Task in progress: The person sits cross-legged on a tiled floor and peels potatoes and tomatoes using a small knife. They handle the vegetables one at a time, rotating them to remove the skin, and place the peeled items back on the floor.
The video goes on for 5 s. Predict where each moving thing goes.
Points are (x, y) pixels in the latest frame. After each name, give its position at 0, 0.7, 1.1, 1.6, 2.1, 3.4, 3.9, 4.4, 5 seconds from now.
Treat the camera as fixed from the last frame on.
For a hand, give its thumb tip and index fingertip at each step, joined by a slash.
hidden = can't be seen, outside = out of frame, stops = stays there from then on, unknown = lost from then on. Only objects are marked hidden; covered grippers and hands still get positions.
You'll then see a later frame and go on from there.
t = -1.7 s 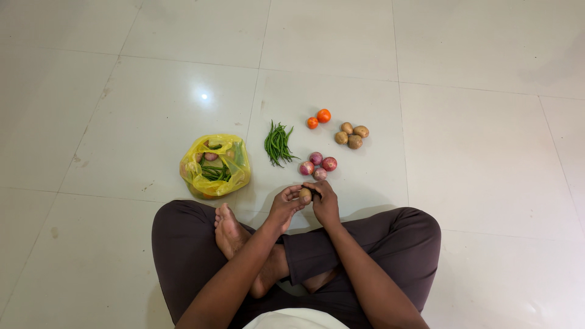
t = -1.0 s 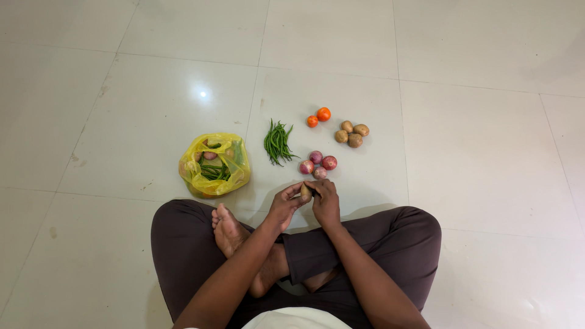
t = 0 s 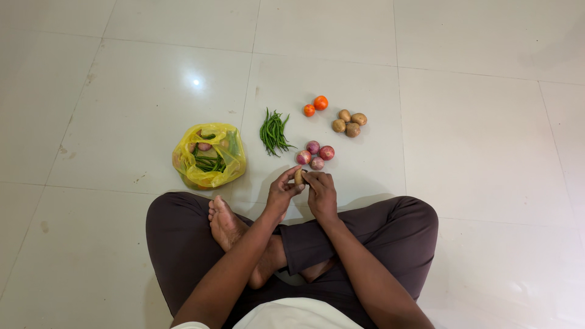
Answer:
brown potato: (299, 178) (292, 175) (298, 178) (302, 185) (299, 177) (309, 185) (301, 178) stops
left hand: (304, 187)/(300, 166) (291, 176)/(288, 171) (294, 176)/(295, 172) (297, 177)/(298, 175) (296, 178)/(296, 170) (310, 197)/(306, 173) (307, 191)/(300, 166) (301, 189)/(299, 169) (302, 189)/(296, 171)

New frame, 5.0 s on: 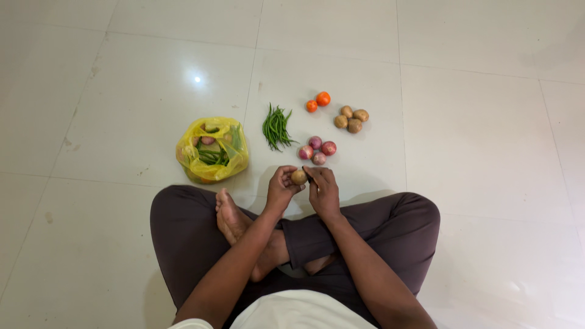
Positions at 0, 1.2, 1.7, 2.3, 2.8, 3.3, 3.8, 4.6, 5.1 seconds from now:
brown potato: (299, 177) (300, 187) (296, 186) (293, 180) (298, 180) (301, 187) (301, 182) (306, 187) (305, 186)
small black peeling tool: (309, 176) (314, 182) (308, 183) (338, 165) (309, 181) stops
left hand: (303, 187)/(297, 169) (293, 189)/(304, 175) (291, 188)/(297, 173) (288, 179)/(292, 174) (292, 177)/(298, 179) (295, 180)/(300, 185) (302, 186)/(299, 176) (306, 197)/(303, 174) (304, 197)/(302, 172)
right hand: (313, 180)/(305, 167) (316, 183)/(309, 173) (309, 185)/(303, 175) (340, 166)/(339, 157) (315, 184)/(310, 173) (316, 181)/(314, 172) (314, 188)/(308, 176) stops

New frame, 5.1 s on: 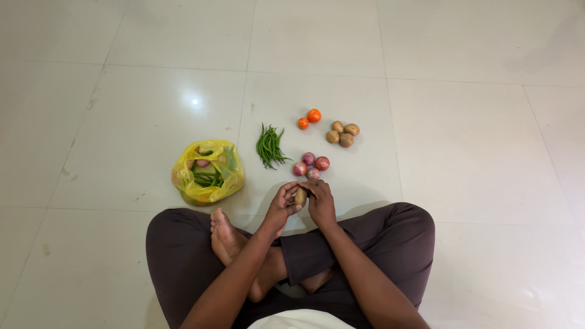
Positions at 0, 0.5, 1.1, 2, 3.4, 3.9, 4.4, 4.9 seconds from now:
brown potato: (301, 196) (293, 189) (293, 186) (294, 190) (294, 186) (293, 192) (297, 188) (302, 191)
small black peeling tool: (308, 191) (296, 192) (300, 191) (301, 189) (300, 187) (302, 190) (309, 188) (313, 191)
left hand: (300, 207)/(297, 183) (295, 202)/(289, 181) (298, 195)/(289, 177) (299, 201)/(294, 177) (299, 195)/(293, 178) (302, 199)/(293, 181) stops

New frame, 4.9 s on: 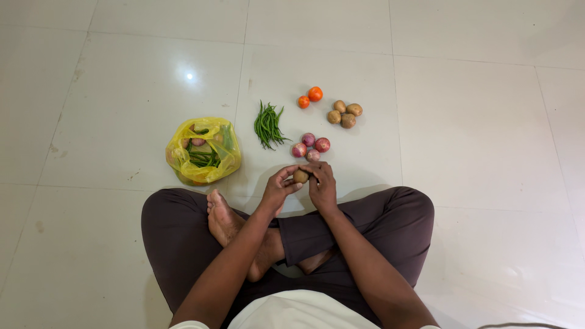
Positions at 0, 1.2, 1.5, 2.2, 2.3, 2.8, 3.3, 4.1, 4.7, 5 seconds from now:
brown potato: (301, 176) (294, 173) (296, 175) (300, 180) (300, 179) (287, 171) (295, 173) (298, 177) (292, 176) (299, 180)
small black peeling tool: (313, 176) (303, 176) (305, 177) (309, 177) (309, 178) (300, 174) (304, 175) (308, 175) (302, 176) (308, 175)
left hand: (300, 185)/(299, 168) (295, 181)/(292, 164) (298, 183)/(294, 165) (302, 189)/(301, 170) (302, 189)/(301, 171) (285, 172)/(285, 166) (287, 172)/(293, 165) (291, 179)/(295, 169) (296, 183)/(295, 169) (300, 187)/(298, 172)

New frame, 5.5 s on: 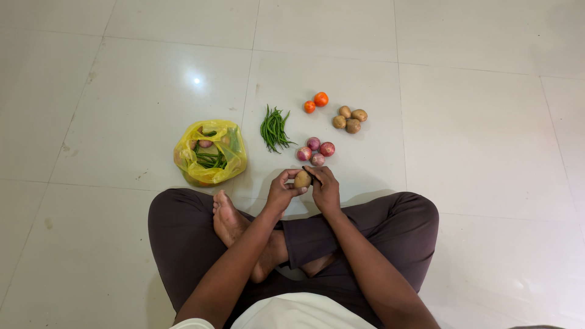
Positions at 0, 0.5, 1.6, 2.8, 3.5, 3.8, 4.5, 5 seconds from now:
brown potato: (303, 180) (298, 179) (300, 179) (301, 183) (293, 166) (341, 128) (353, 115) (353, 115)
small black peeling tool: (312, 175) (306, 176) (309, 181) (309, 179) (318, 184) (304, 191) stops
left hand: (306, 190)/(302, 172) (303, 188)/(297, 174) (303, 181)/(303, 168) (301, 186)/(301, 174) (299, 172)/(294, 157) (345, 141)/(340, 119) (336, 129)/(331, 114) (207, 160)/(205, 157)
right hand: (316, 180)/(306, 166) (312, 181)/(304, 168) (313, 182)/(305, 172) (315, 181)/(305, 170) (321, 187)/(315, 185) (308, 194)/(304, 192) (311, 192)/(304, 191) (310, 197)/(305, 194)

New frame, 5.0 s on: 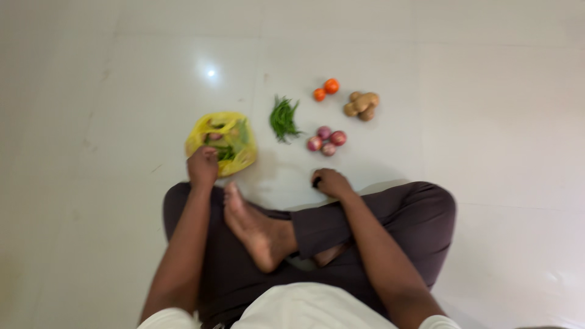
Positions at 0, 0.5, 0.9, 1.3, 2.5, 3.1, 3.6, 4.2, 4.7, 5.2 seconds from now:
small black peeling tool: (316, 182) (324, 181) (331, 177) (494, 148) hidden (312, 164) (306, 165) (311, 163) (306, 164) (296, 164)
small orange tomato: hidden hidden hidden hidden (215, 132) (296, 161) (295, 158) (299, 162) (295, 160) (291, 157)
left hand: (216, 152)/(213, 149) (210, 146)/(208, 136) (227, 157)/(214, 157) (219, 155)/(217, 156) (222, 135)/(212, 125) (293, 162)/(296, 154) (295, 163)/(296, 153) (298, 165)/(297, 154) (292, 160)/(292, 153) (290, 164)/(290, 154)
right hand: (319, 186)/(314, 182) (330, 184)/(321, 182) (337, 178)/(331, 173) (491, 144)/(497, 136) (302, 208)/(305, 208) (313, 164)/(310, 154) (307, 167)/(301, 157) (309, 163)/(302, 152) (306, 165)/(300, 154) (302, 167)/(295, 156)

